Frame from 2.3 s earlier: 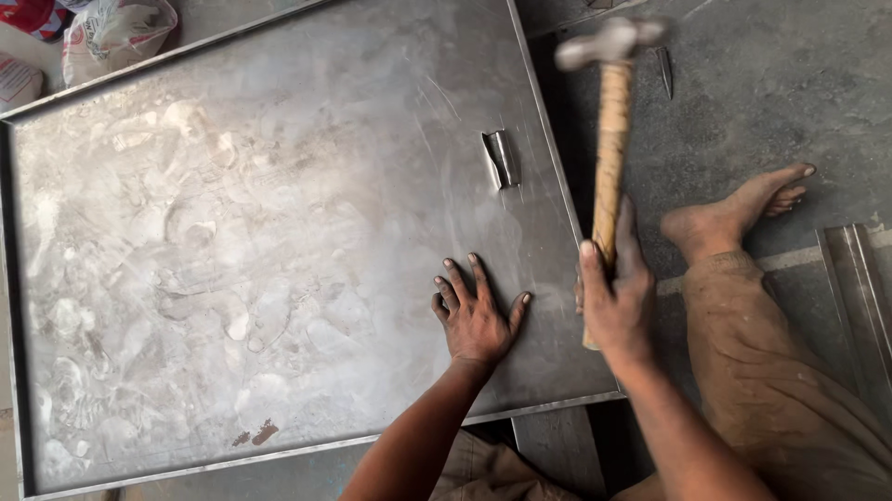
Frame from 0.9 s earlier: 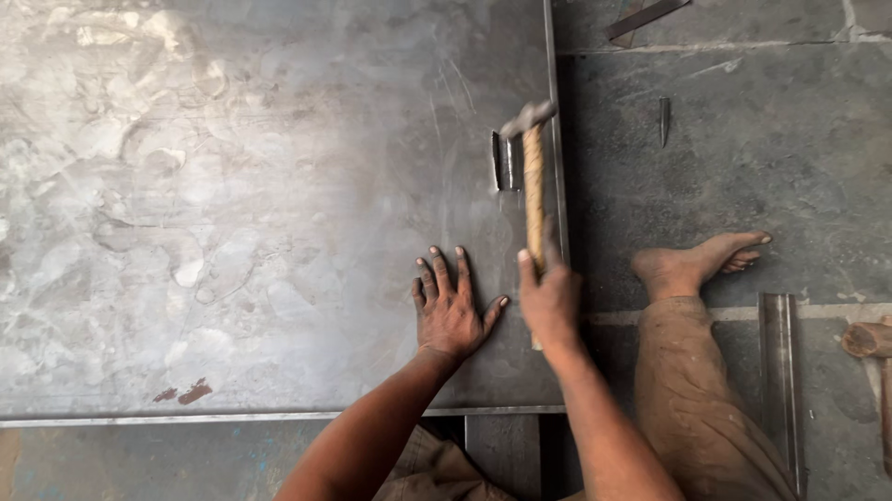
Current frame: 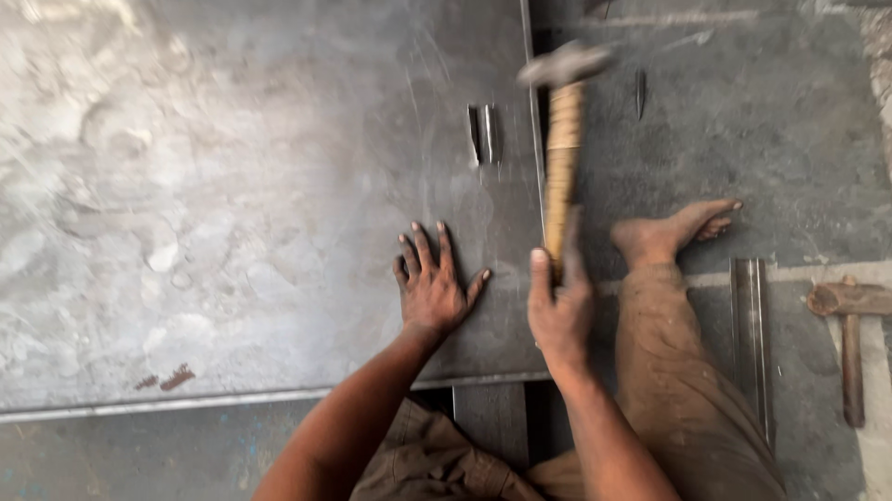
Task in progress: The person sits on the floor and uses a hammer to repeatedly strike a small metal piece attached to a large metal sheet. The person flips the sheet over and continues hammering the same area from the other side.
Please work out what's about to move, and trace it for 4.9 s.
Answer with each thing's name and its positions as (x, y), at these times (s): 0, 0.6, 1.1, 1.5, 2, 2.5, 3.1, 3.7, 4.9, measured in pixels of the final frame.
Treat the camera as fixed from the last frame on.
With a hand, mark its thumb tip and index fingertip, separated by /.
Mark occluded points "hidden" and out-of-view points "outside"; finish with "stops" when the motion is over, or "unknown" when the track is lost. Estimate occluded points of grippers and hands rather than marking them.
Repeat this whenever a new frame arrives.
ball-peen hammer with yellow wooden handle: (563, 156) (564, 185) (560, 152) (570, 140) (528, 145) (533, 128) (536, 135) (559, 168) (551, 166)
right hand: (535, 257)/(575, 219) (521, 273)/(561, 235) (565, 219)/(588, 174) (573, 210)/(594, 172) (564, 201)/(575, 160) (576, 192)/(584, 147) (564, 206)/(582, 160) (576, 242)/(597, 204) (570, 239)/(594, 198)

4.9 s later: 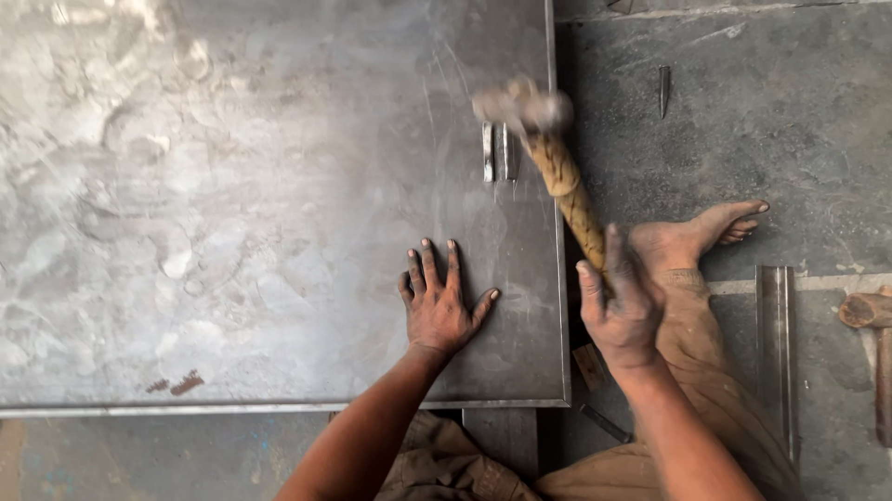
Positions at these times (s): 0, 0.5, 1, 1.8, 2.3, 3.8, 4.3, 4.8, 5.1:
ball-peen hammer with yellow wooden handle: (562, 184) (555, 181) (537, 173) (555, 136) (536, 152) (591, 152) (549, 190) (536, 208) (573, 189)
right hand: (578, 259)/(605, 220) (577, 240)/(597, 202) (575, 228)/(589, 185) (571, 211)/(593, 167) (576, 216)/(593, 176) (585, 243)/(616, 202) (572, 258)/(596, 218) (563, 269)/(584, 232) (581, 283)/(612, 249)

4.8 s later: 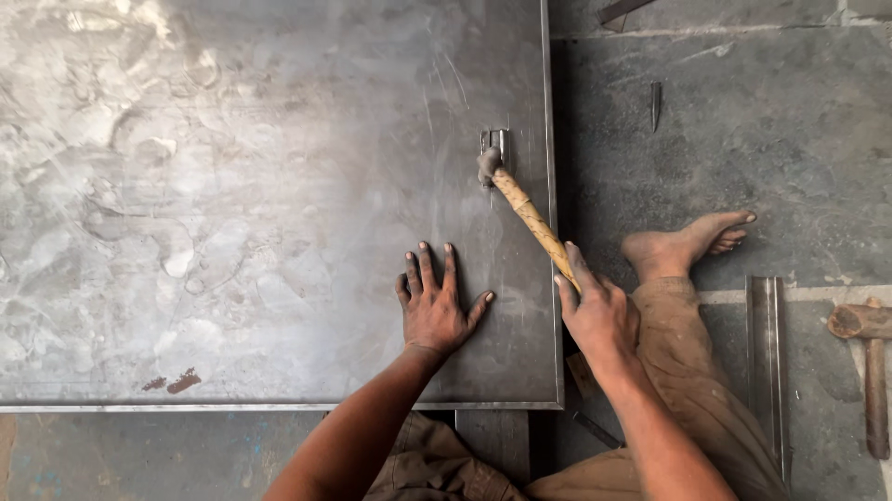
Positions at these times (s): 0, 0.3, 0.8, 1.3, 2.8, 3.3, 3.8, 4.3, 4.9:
ball-peen hammer with yellow wooden handle: (530, 216) (565, 196) (551, 222) (527, 226) (532, 175) (539, 146) (529, 170) (535, 180) (537, 184)
right hand: (557, 275)/(577, 239) (574, 287)/(603, 255) (564, 290)/(586, 256) (557, 287)/(575, 254) (557, 243)/(576, 207) (556, 218)/(579, 184) (552, 231)/(571, 195) (558, 249)/(578, 214) (558, 261)/(578, 225)

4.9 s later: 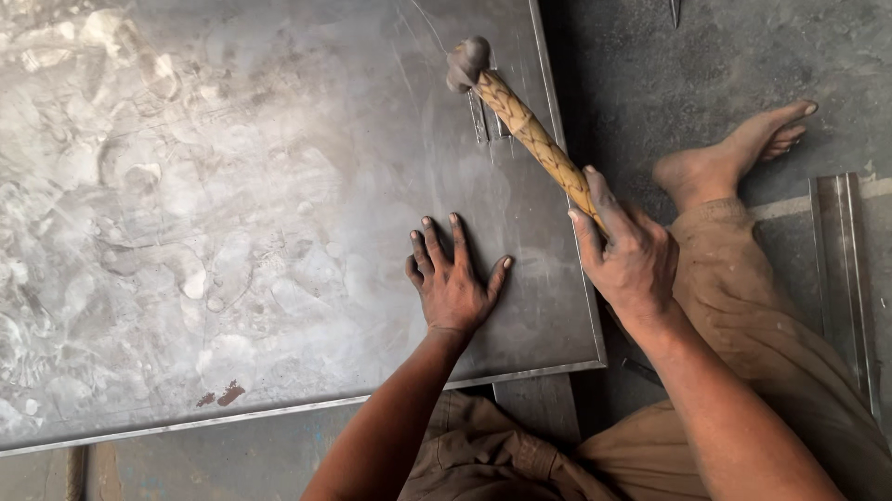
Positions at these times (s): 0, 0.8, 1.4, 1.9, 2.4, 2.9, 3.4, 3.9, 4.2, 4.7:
ball-peen hammer with yellow wooden handle: (532, 135) (533, 174) (535, 186) (531, 175) (534, 195) (444, 302) (463, 266) (492, 247) (397, 322) (389, 303)
left hand: (508, 268)/(451, 224) (506, 265)/(448, 222) (507, 266)/(449, 224) (507, 267)/(449, 223) (499, 260)/(449, 221) (388, 305)/(346, 285) (358, 321)/(315, 290) (362, 324)/(299, 308) stops
right hand: (570, 217)/(586, 173) (577, 233)/(590, 191) (579, 243)/(595, 202) (575, 243)/(585, 202) (570, 261)/(577, 216) (482, 361)/(468, 303) (487, 336)/(493, 292) (497, 310)/(508, 276) (467, 340)/(455, 298) (437, 343)/(433, 303)

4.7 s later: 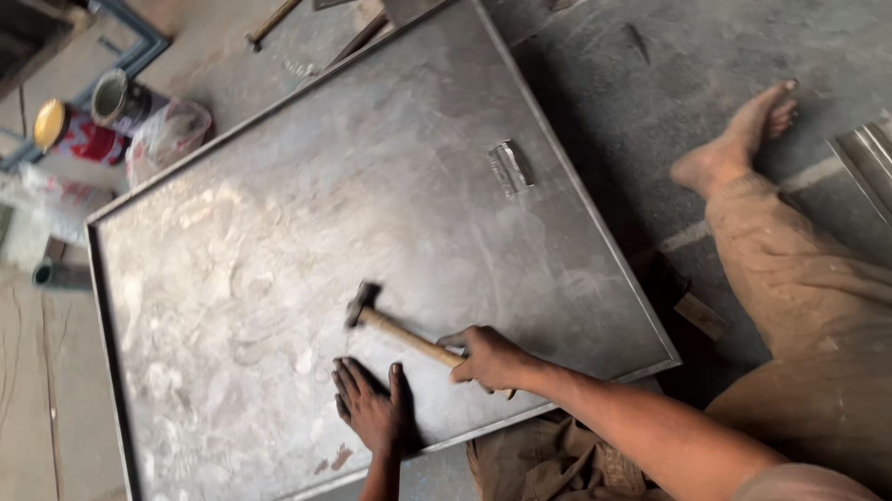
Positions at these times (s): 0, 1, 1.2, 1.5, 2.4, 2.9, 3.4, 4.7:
ball-peen hammer with yellow wooden handle: (414, 340) (440, 326) (429, 346) (481, 306) (606, 235) (499, 174) (482, 183) (601, 198)
left hand: (393, 366)/(339, 359) (400, 366)/(346, 360) (398, 363)/(345, 357) (404, 365)/(351, 358) (400, 326)/(348, 320) (465, 221)/(415, 208) (466, 221)/(417, 208) (474, 217)/(424, 207)
right hand: (460, 370)/(453, 336) (475, 380)/(471, 354) (479, 381)/(469, 343) (525, 368)/(515, 336) (605, 283)/(601, 250) (520, 186)/(511, 160) (500, 187)/(489, 167) (608, 229)/(596, 194)

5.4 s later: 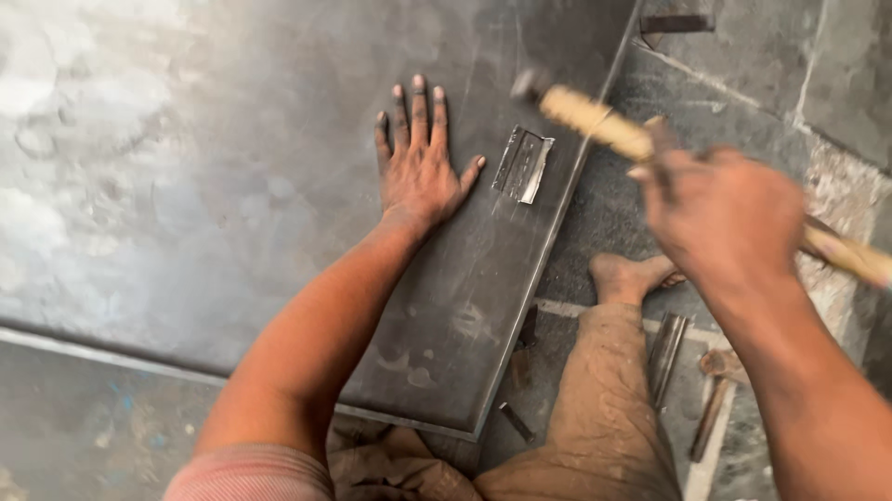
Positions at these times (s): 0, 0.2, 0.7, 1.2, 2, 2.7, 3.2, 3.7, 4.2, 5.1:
ball-peen hammer with yellow wooden handle: (627, 139) (696, 95) (687, 198) (695, 232) (612, 205) (648, 189) (598, 179) (583, 208) (589, 217) (643, 200)
large metal sheet with raised rim: (290, 192) (290, 192) (290, 192) (290, 192) (298, 111) (254, 110) (257, 105) (257, 90) (266, 108) (274, 162)
left hand: (484, 154)/(434, 82) (484, 154)/(435, 82) (483, 152)/(432, 80) (478, 153)/(426, 79) (478, 155)/(428, 79) (433, 155)/(382, 82) (429, 152)/(381, 78) (456, 148)/(405, 70) (471, 152)/(418, 74) (485, 144)/(431, 70)
right hand: (650, 173)/(665, 125) (693, 173)/(734, 114) (637, 252)/(666, 222) (628, 265)/(630, 248) (604, 247)/(616, 227) (636, 241)/(642, 218) (594, 229)/(597, 207) (593, 245)/(593, 224) (587, 261)/(589, 240) (624, 257)/(648, 229)

